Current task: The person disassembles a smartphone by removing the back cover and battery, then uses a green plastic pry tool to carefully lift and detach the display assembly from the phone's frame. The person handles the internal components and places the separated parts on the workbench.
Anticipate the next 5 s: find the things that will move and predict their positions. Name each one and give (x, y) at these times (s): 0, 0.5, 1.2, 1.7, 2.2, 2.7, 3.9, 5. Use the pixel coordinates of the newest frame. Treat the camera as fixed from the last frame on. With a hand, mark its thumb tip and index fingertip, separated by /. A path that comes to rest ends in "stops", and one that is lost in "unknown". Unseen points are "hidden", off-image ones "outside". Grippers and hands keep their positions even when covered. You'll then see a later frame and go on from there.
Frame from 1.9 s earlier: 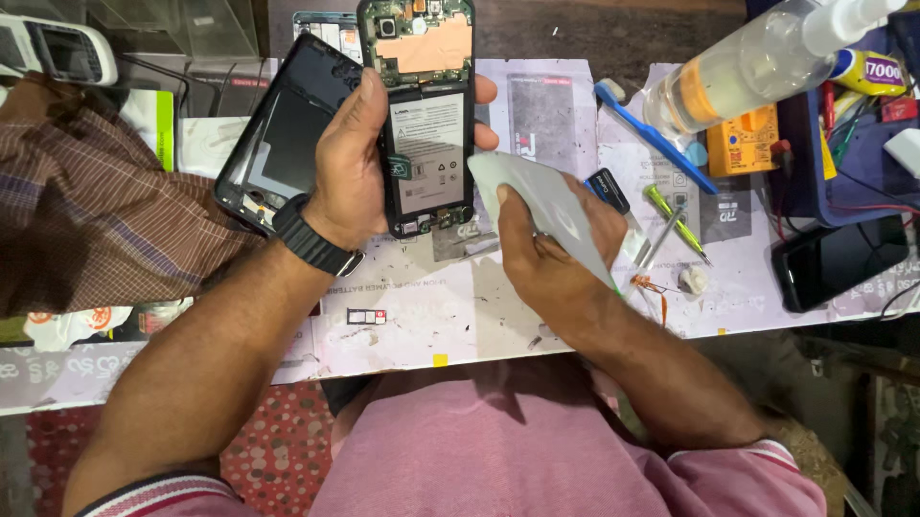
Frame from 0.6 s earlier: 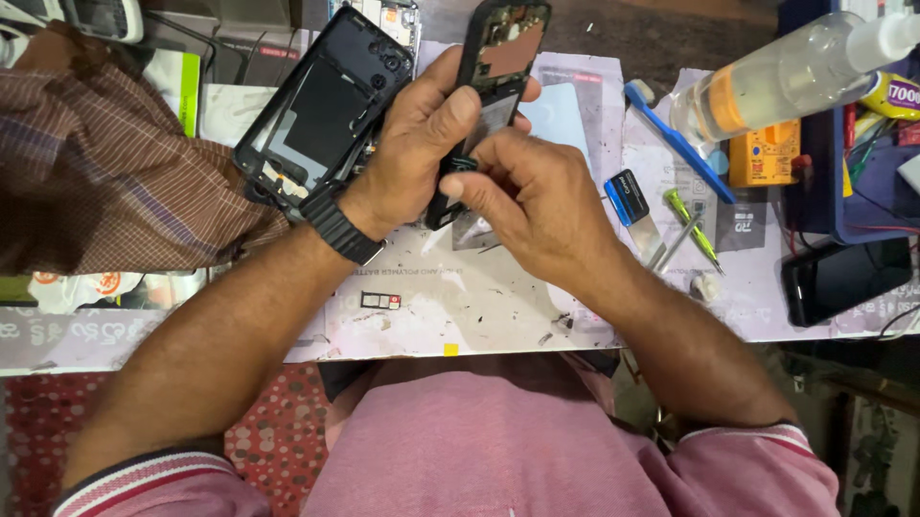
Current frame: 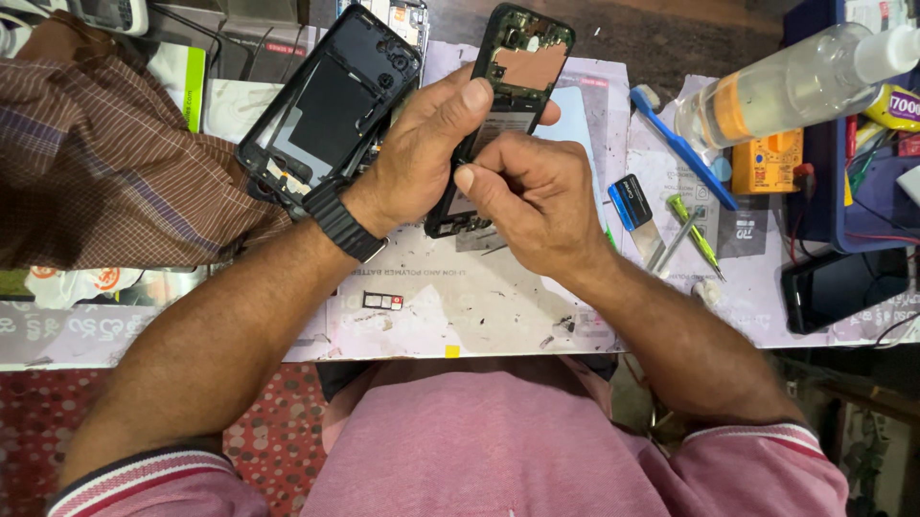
flat phone battery: (493, 135) (499, 134) (499, 139) (497, 138) (498, 141) (493, 148) (487, 161) (491, 157)
left hand: (476, 89)/(539, 70) (475, 82)/(542, 83) (473, 79)/(544, 80) (474, 73)/(542, 82) (478, 83)/(545, 98) (478, 82)/(538, 100) (483, 87)/(536, 107) (495, 94)/(538, 86)
right hand: (466, 173)/(482, 196) (469, 175)/(485, 199) (472, 176)/(484, 195) (475, 173)/(489, 200) (479, 176)/(494, 203) (484, 173)/(501, 199) (499, 180)/(512, 196) (486, 179)/(502, 204)

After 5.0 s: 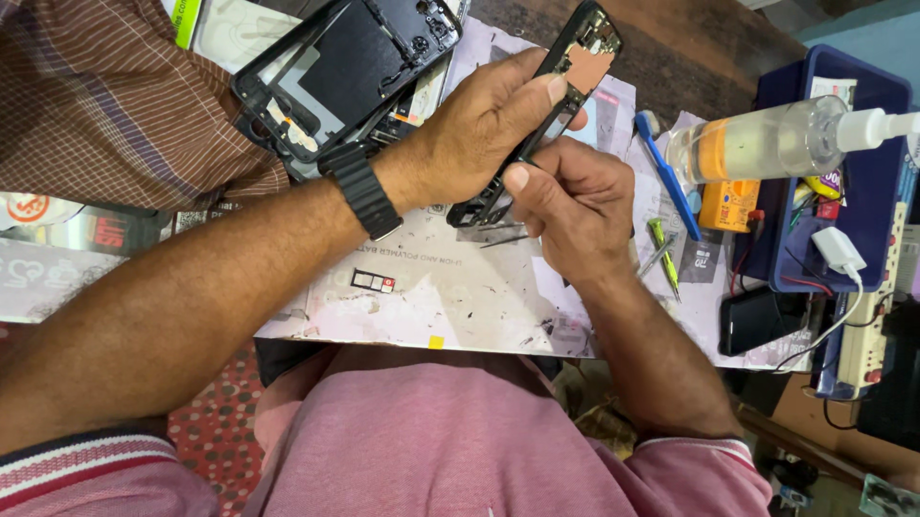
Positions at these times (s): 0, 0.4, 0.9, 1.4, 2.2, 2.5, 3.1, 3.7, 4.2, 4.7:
opened smartphone with exposed circuit board: (538, 115) (537, 119) (538, 116) (536, 119) (520, 116) (527, 112) (533, 107) (544, 101) (536, 96) (523, 97)
flat phone battery: (529, 149) (530, 152) (528, 158) (555, 164) (565, 162) (565, 159) (559, 159) (561, 164) (561, 162) (629, 181)
left hand: (557, 86)/(585, 88) (558, 92)/(586, 97) (559, 89)/(585, 101) (557, 75)/(574, 111) (526, 66)/(556, 91) (527, 57)/(554, 93) (536, 54)/(566, 82) (549, 57)/(589, 60) (537, 46)/(568, 63) (522, 21)/(562, 56)
right hand: (521, 171)/(528, 199) (530, 176)/(539, 206) (536, 178)/(545, 206) (561, 192)/(569, 218) (581, 189)/(594, 201) (581, 189)/(589, 191) (576, 188)/(585, 186) (570, 179)/(574, 183) (572, 172)/(578, 193) (662, 193)/(672, 201)

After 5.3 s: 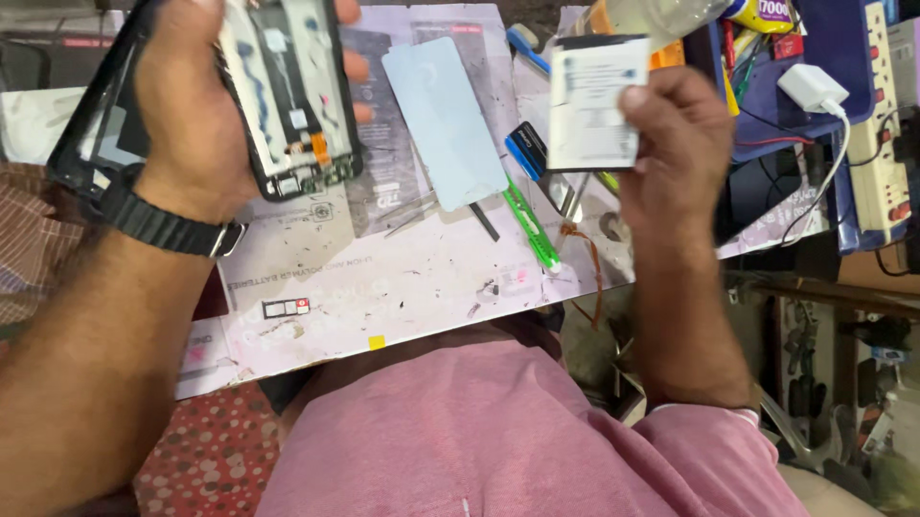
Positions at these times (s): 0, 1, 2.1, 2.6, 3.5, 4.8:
opened smartphone with exposed circuit board: (282, 55) (313, 84) (325, 103) (315, 110) (338, 115) (351, 131)
flat phone battery: (598, 103) (436, 83) hidden hidden hidden hidden
left hand: outside/(311, 5) (223, 0)/(373, 12) (267, 23)/(371, 65) (262, 19)/(378, 68) (300, 54)/(367, 87) (292, 53)/(396, 94)
right hand: (633, 92)/(639, 90) (468, 74)/(479, 58) (346, 73)/(304, 46) (355, 81)/(315, 30) (356, 80)/(351, 61) (397, 115)/(398, 64)

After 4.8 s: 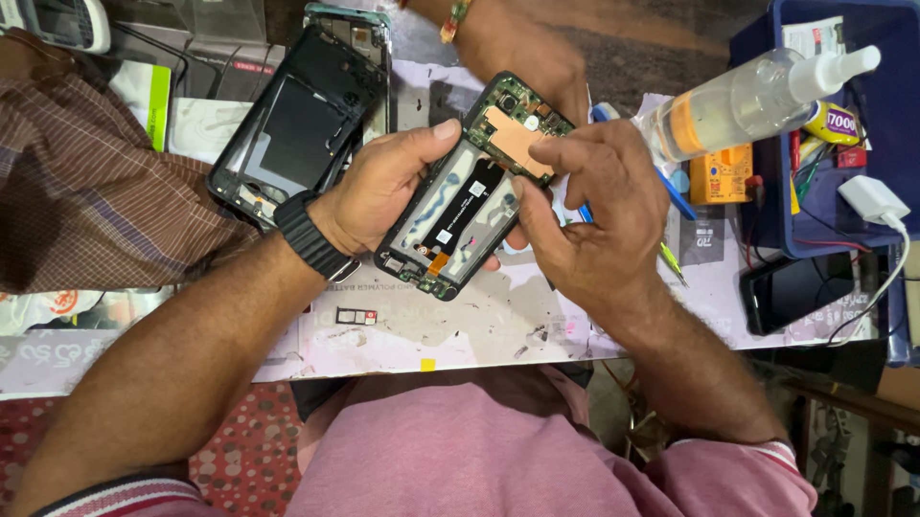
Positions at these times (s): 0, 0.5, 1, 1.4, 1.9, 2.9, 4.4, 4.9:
opened smartphone with exposed circuit board: (474, 187) (468, 181) (462, 188) (465, 183) (471, 182) (475, 177) (474, 170) (469, 167)
green plastic cutter pry tool: (582, 293) (582, 293) (582, 293) (582, 293) (582, 293) (582, 293) (582, 293) (577, 250)
left hand: (447, 119)/(517, 161) (447, 116)/(509, 158) (448, 116)/(516, 156) (446, 114)/(512, 157) (447, 116)/(514, 166) (445, 116)/(517, 159) (448, 120)/(512, 139) (436, 108)/(517, 134)
right hand: (521, 181)/(543, 146) (516, 169)/(510, 143) (517, 163)/(509, 144) (524, 166)/(508, 142) (521, 167)/(512, 147) (543, 190)/(552, 163) (613, 262)/(614, 244) (574, 278)/(585, 231)

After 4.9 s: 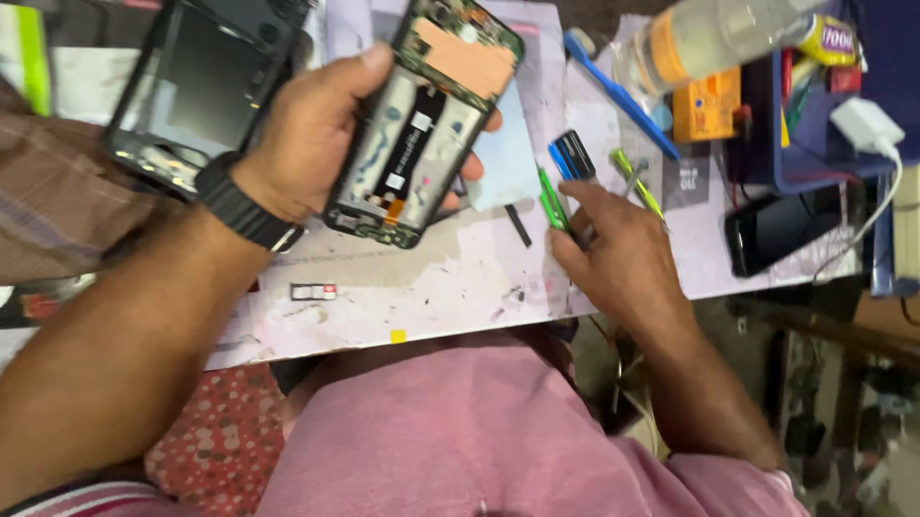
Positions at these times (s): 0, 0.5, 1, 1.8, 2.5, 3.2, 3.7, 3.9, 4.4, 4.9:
opened smartphone with exposed circuit board: (425, 115) (428, 120) (425, 120) (425, 132) (416, 140) (420, 135) (420, 132) (423, 131) (410, 116) (417, 124)
green plastic cutter pry tool: (555, 205) (586, 201) (635, 193) (578, 144) (547, 174) (538, 175) (530, 172) (533, 169) (565, 191) (516, 220)
left hand: (377, 41)/(479, 73) (388, 48)/(489, 81) (392, 47)/(486, 80) (390, 56)/(482, 94) (384, 66)/(475, 106) (378, 59)/(469, 105) (379, 59)/(466, 110) (381, 59)/(468, 110) (367, 41)/(466, 76) (372, 44)/(473, 78)
right hand: (554, 237)/(564, 186) (592, 230)/(611, 213) (639, 224)/(658, 187) (596, 189)/(589, 153) (552, 193)/(568, 164) (541, 190)/(550, 170) (550, 191)/(538, 180) (544, 188)/(543, 171) (568, 203)/(583, 189) (510, 204)/(530, 170)

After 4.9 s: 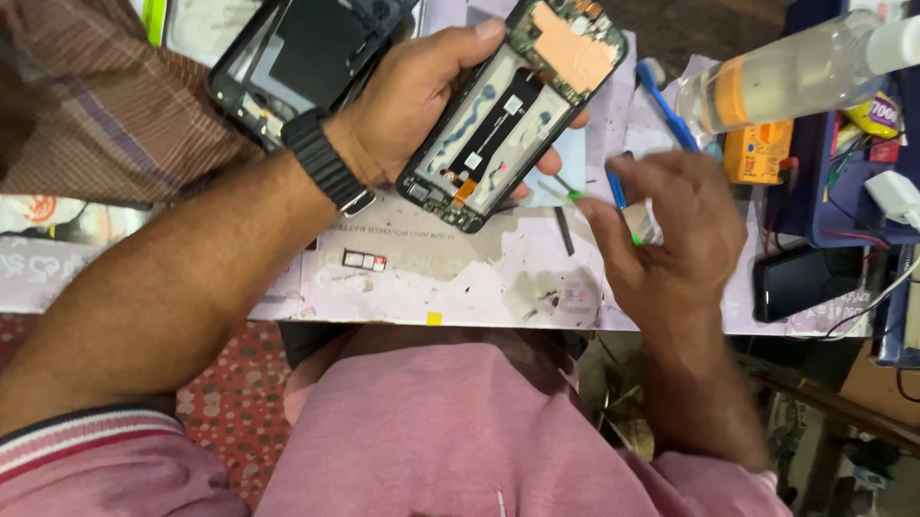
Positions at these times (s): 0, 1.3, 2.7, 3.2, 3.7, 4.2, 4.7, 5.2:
opened smartphone with exposed circuit board: (512, 106) (519, 103) (515, 108) (509, 107) (513, 107) (520, 98) (518, 64) (528, 69)
green plastic cutter pry tool: (598, 213) hidden hidden hidden (644, 245) stops
left hand: (490, 21)/(574, 71) (509, 31)/(548, 91) (507, 39)/(548, 90) (500, 43)/(539, 91) (498, 47)/(538, 75) (501, 30)/(551, 68) (496, 3)/(537, 22) (523, 23)/(539, 16)
right hand: (583, 199)/(618, 167) (552, 96)/(568, 95) (543, 91)/(559, 100) (551, 91)/(563, 98) (468, 206)/(492, 179) (471, 187)/(505, 161) (473, 186)/(555, 96) (506, 174)/(560, 101)

